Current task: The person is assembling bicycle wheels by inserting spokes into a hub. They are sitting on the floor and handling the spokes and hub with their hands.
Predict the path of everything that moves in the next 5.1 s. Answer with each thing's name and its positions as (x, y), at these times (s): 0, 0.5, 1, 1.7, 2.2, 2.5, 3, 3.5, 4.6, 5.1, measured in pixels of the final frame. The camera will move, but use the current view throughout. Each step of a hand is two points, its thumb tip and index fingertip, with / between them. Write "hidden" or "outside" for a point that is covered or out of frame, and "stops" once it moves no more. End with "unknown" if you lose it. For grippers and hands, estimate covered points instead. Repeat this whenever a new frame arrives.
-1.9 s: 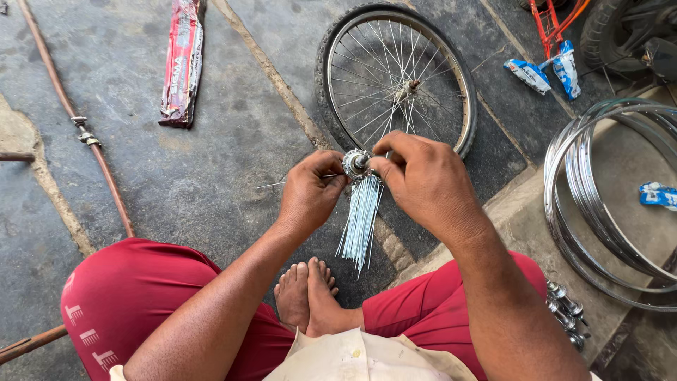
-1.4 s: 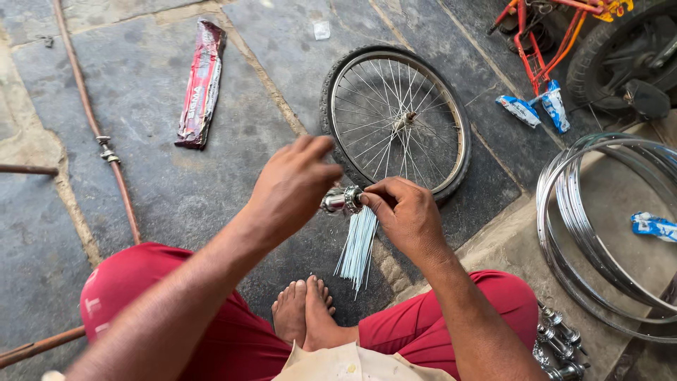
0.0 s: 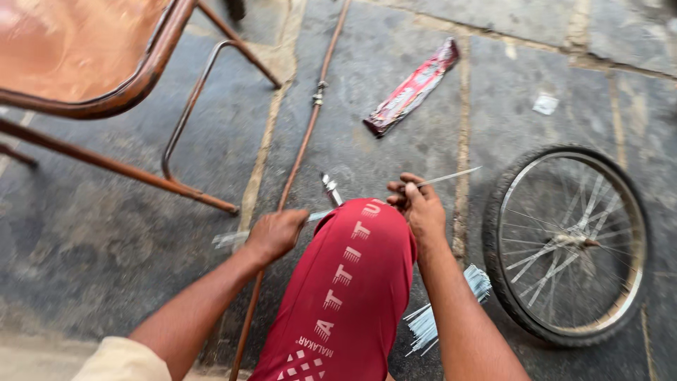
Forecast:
silver bicycle hub with spokes: (333, 193) (266, 188) hidden hidden hidden hidden hidden hidden hidden hidden
silver bicycle hub: hidden hidden hidden outside outside (514, 336) (484, 258) (498, 260) (514, 261) (533, 288)
small bunch of metal spokes: hidden hidden hidden hidden hidden hidden (450, 314) (458, 316) (553, 297) (673, 339)
left hand: (301, 219)/(301, 221) (250, 218)/(249, 220) (294, 230)/(286, 232) (384, 297)/(386, 310) (463, 342)/(451, 342) (484, 320)/(474, 324) (459, 277)/(449, 274) (472, 278)/(460, 275) (472, 265)/(467, 248) (478, 285)/(488, 266)
right hand: (410, 187)/(404, 179) (395, 198)/(394, 182) outside outside outside (575, 368)/(598, 358) (454, 304)/(453, 312) (450, 316)/(460, 321) (525, 290)/(522, 282) (610, 315)/(620, 309)

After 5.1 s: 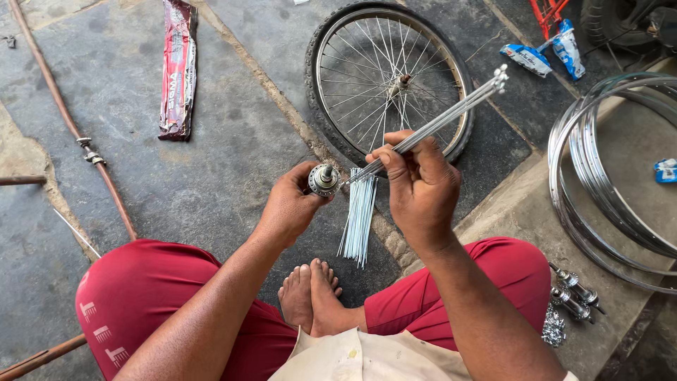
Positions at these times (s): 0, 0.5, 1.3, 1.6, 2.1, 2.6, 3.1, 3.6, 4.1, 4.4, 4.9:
silver bicycle hub: (324, 180) (330, 184) (331, 183) (330, 183) (329, 181) (330, 186) (332, 186) (343, 201) (347, 213) (339, 198) (338, 197)
small bunch of metal spokes: (425, 129) (416, 123) (429, 100) (409, 107) (363, 170) (419, 99) (403, 94) (386, 104) (366, 117) (364, 163) (434, 112)
left hand: (334, 195)/(330, 173) (338, 199)/(337, 176) (339, 200)/(334, 176) (339, 200)/(333, 175) (342, 197)/(333, 164) (347, 201)/(335, 168) (350, 205)/(337, 170) (359, 219)/(352, 188) (359, 223)/(357, 200) (359, 218)/(345, 186) (361, 220)/(333, 187)
right hand: (384, 149)/(387, 138) (375, 147)/(380, 136) (383, 135)/(385, 125) (371, 141)/(373, 129) (362, 181)/(360, 172) (376, 135)/(379, 124) (372, 128)/(374, 117) (372, 110)/(373, 110) (355, 120)/(352, 120) (359, 178)/(364, 174) (403, 130)/(404, 124)

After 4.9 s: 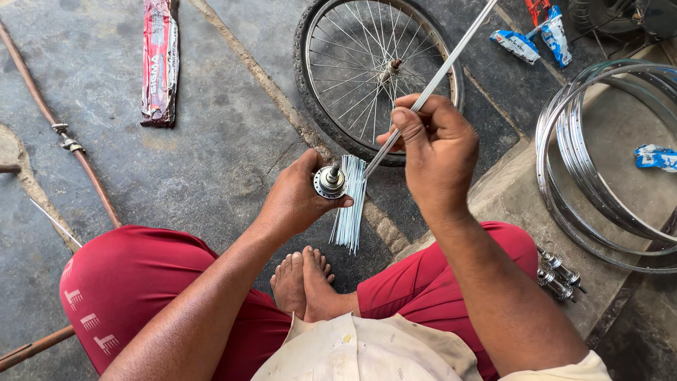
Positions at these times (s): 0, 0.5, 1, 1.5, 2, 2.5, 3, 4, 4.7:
small bunch of metal spokes: (428, 92) (403, 91) (359, 151) (423, 88) (377, 109) (435, 91) (415, 92) (418, 90) hidden
left hand: (354, 205)/(325, 172) (354, 204)/(325, 172) (351, 202)/(327, 176) (351, 201)/(322, 178) (352, 200)/(323, 176) (347, 194)/(323, 176) (348, 196)/(323, 180) (348, 201)/(328, 179) (326, 195)/(317, 186)
right hand: (397, 110)/(398, 104) (374, 115)/(376, 108) (370, 172)/(376, 166) (391, 109)/(393, 109) (352, 130)/(361, 126) (408, 97)/(408, 98) (378, 112)/(381, 111) (384, 115)/(381, 115) (371, 176)/(370, 172)

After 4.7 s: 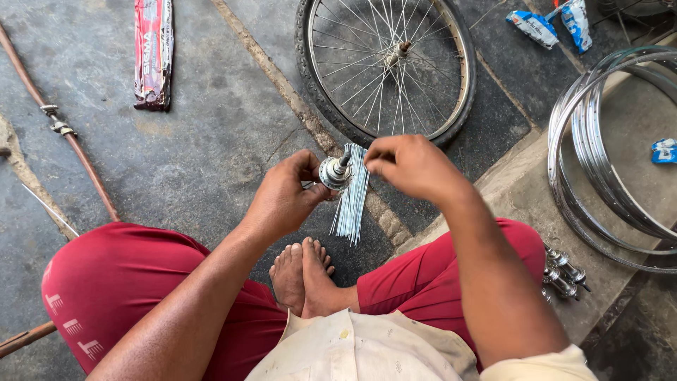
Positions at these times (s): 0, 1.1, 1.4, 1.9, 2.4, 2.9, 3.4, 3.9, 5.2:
silver bicycle hub: (334, 174) (332, 166) (330, 167) (331, 161) (332, 158) (329, 154) (332, 155) (342, 159) (344, 156)
small bunch of metal spokes: hidden (371, 211) (377, 214) (426, 136) (505, 94) (484, 100) (464, 96) (368, 114) (471, 91)
left hand: (327, 189)/(318, 179) (330, 182)/(318, 172) (327, 184)/(314, 175) (330, 177)/(312, 171) (336, 174)/(314, 174) (329, 171)/(312, 172) (334, 173)/(316, 172) stops
right hand: (375, 169)/(374, 164) (367, 197)/(372, 196) (374, 204)/(378, 206) (405, 146)/(402, 142) (445, 111)/(458, 112) (432, 109)/(444, 118) (418, 106)/(430, 108) (361, 139)/(369, 133) (433, 105)/(430, 100)

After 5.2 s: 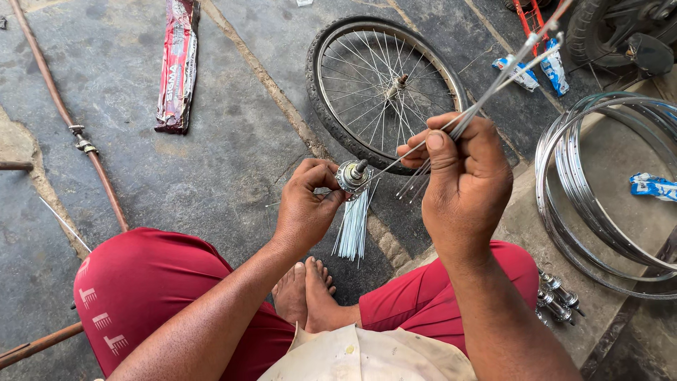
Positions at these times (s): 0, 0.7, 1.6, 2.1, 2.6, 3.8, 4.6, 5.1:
silver bicycle hub: (352, 176) (353, 176) (357, 180) (354, 178) (359, 160) (149, 226) (98, 260) (89, 262)
small bunch of metal spokes: (465, 119) (455, 114) (379, 164) (391, 167) (359, 166) (244, 92) hidden hidden
left hand: (346, 194)/(334, 193) (347, 192)/(336, 193) (350, 195)/(340, 194) (345, 164)/(347, 156) (342, 142)/(389, 111) (134, 267)/(133, 261) (106, 289)/(92, 281) (116, 255)/(99, 255)
right hand: (435, 129)/(432, 125) (423, 130)/(422, 126) (364, 169)/(369, 155) (377, 180)/(381, 162) (361, 143)/(372, 142) (231, 113)/(227, 122) (401, 186)/(394, 196) (441, 225)/(433, 230)

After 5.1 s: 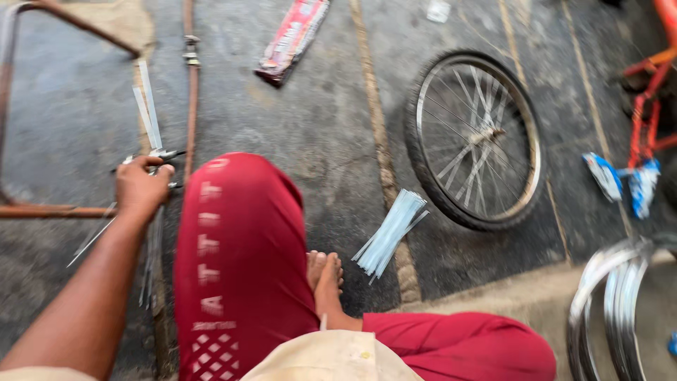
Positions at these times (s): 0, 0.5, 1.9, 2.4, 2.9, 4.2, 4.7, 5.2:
silver bicycle hub: outside outside (376, 264) (373, 240) (389, 233) (401, 230) stops
small bunch of metal spokes: hidden outside (527, 362) outside (635, 292) (618, 246) (600, 235) (519, 260)
left hand: (172, 166)/(158, 159) (341, 225)/(336, 213) (433, 302)/(425, 293) (412, 272)/(413, 261) (424, 264)/(435, 241) (427, 261)/(434, 239) (428, 264)/(433, 241) (429, 257)/(431, 234)
right hand: (509, 294)/(496, 294) outside (523, 326)/(513, 309) (589, 376)/(582, 361) (539, 275)/(545, 264) (526, 254)/(537, 240) (509, 244)/(520, 232) (500, 267)/(494, 251)

